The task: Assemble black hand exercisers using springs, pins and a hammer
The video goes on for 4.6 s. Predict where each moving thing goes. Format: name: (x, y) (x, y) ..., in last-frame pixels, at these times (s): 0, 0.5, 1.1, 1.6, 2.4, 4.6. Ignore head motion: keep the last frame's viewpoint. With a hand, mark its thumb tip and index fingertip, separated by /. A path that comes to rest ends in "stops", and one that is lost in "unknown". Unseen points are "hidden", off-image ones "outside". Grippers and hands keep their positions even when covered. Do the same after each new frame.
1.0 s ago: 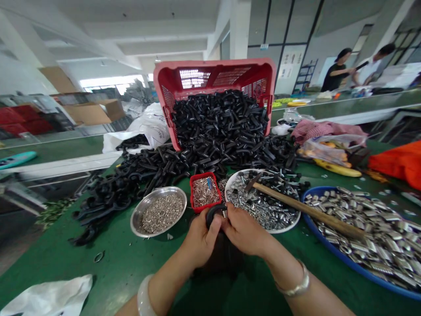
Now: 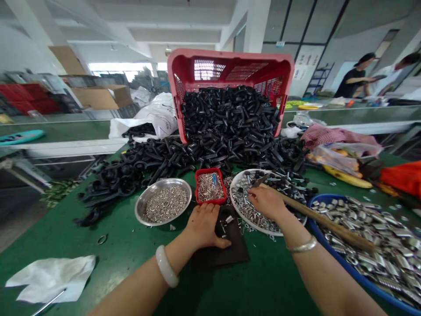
wooden-handled hammer: (308, 212) (308, 212) (308, 212) (308, 212) (308, 212) (300, 209)
left hand: (228, 247)/(220, 208) (229, 245)/(219, 207) (217, 207)/(209, 194) (209, 192)/(208, 191) (219, 214)/(215, 214) (230, 242)/(218, 205)
right hand: (252, 195)/(251, 196) (243, 195)/(244, 196) (234, 189)/(234, 190) (219, 189)/(218, 189) (222, 194)/(221, 194) (295, 207)/(294, 203)

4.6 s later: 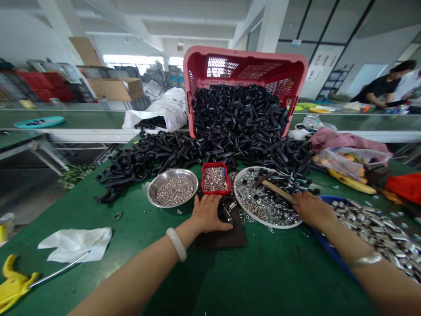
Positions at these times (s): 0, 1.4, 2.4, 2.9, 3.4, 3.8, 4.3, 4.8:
black hand exerciser: (226, 213) (224, 220) (216, 219) (217, 221) stops
wooden-handled hammer: (299, 205) (297, 210) (279, 210) stops
small blue-handled punch tool: (224, 173) (224, 173) (224, 173) (222, 167) (221, 162) (240, 195) (232, 201) (239, 196)
left hand: (232, 228)/(222, 196) (225, 230)/(224, 206) (215, 207)/(211, 197) stops
right hand: (295, 204)/(294, 201) (277, 206)/(271, 198) (226, 193)/(229, 192) (210, 175)/(214, 171) (218, 170)/(220, 172) (229, 199)/(232, 199) (224, 200)/(227, 200) (228, 200)/(232, 198)

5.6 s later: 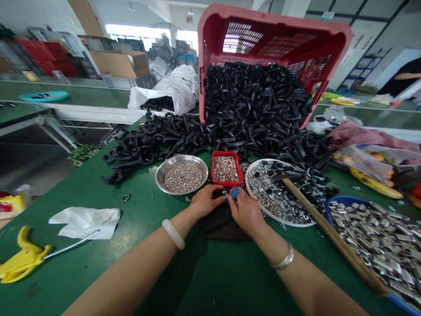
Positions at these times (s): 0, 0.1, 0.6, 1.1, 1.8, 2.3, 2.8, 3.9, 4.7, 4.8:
small blue-handled punch tool: (234, 193) (234, 189) (242, 188) (253, 188) (233, 189) (233, 160) (223, 161) stops
left hand: (226, 197)/(223, 187) (227, 197)/(223, 187) (228, 197)/(224, 187) (227, 197)/(224, 187) (228, 197)/(224, 187) (220, 189)/(218, 183) (186, 182)/(186, 181) (229, 197)/(229, 196) stops
right hand: (230, 194)/(231, 191) (230, 192)/(230, 190) (232, 193)/(234, 191) (240, 192)/(242, 191) (230, 196)/(230, 191) (231, 164)/(235, 165) unknown

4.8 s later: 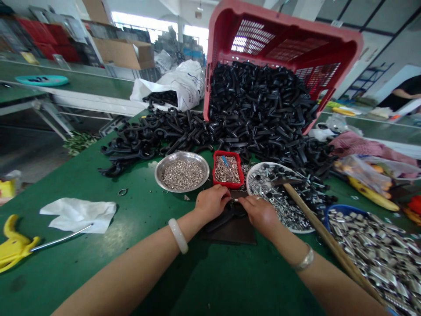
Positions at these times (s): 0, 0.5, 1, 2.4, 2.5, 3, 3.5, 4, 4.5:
black hand exerciser: (228, 214) (227, 216) (224, 213) (214, 211) (214, 210) (210, 206) (211, 205) (214, 210) (212, 211)
left hand: (229, 198)/(228, 197) (238, 191)/(232, 197) (226, 197)/(226, 195) (206, 206)/(208, 203) (205, 206)/(207, 203) (204, 207)/(205, 203) (206, 205)/(206, 203) (205, 208)/(206, 205) (205, 213)/(206, 210)
right hand: (248, 205)/(238, 201) (236, 194)/(232, 191) (236, 204)/(235, 203) (217, 219)/(215, 220) (214, 219)/(212, 220) (214, 217)/(213, 221) (216, 215)/(215, 217) (219, 213)/(221, 215) (221, 222)/(221, 221)

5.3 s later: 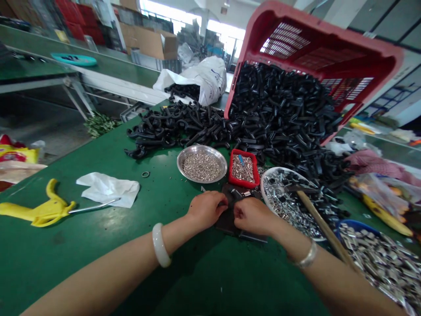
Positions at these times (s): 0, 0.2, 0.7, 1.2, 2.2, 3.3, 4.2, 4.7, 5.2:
black hand exerciser: (232, 206) (242, 210) (251, 210) (252, 209) (256, 216) (246, 210) (243, 212) (255, 216) (255, 213)
short shiny metal spring: hidden (248, 193) (250, 194) (252, 194) (257, 195) (251, 194) (253, 201) (258, 209) (257, 206)
wooden-handled hammer: (323, 226) (323, 226) (323, 226) (323, 226) (323, 226) (323, 226) (326, 232) (316, 244) (305, 257)
left hand: (225, 207)/(226, 204) (235, 203)/(236, 202) (244, 195)/(244, 195) (246, 196)/(242, 197) (250, 204)/(253, 202) (240, 202)/(241, 192) (238, 204)/(243, 195) (248, 223)/(253, 212) (243, 217)/(251, 207)
right hand: (240, 218)/(239, 219) (251, 210)/(249, 212) (259, 208)/(257, 209) (259, 208)/(258, 209) (256, 206)/(254, 208) (252, 200)/(248, 200) (295, 215)/(294, 204) unknown

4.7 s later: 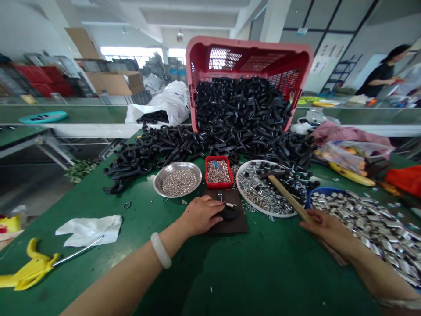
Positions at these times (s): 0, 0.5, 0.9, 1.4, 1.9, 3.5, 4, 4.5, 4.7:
black hand exerciser: (225, 212) (226, 208) (226, 211) (224, 209) (218, 208) hidden hidden (149, 231) (149, 231)
wooden-handled hammer: (287, 219) (280, 234) (279, 230) (289, 216) (261, 226) (300, 203) stops
black exerciser handle: hidden hidden hidden hidden hidden hidden (201, 158) (234, 208) (234, 207)
left hand: (222, 220)/(227, 209) (219, 216)/(225, 205) (218, 216)/(224, 205) (218, 216)/(222, 201) (217, 216)/(214, 197) (201, 158)/(198, 157) (205, 162)/(206, 158) (235, 212)/(236, 207) (238, 213)/(237, 210)

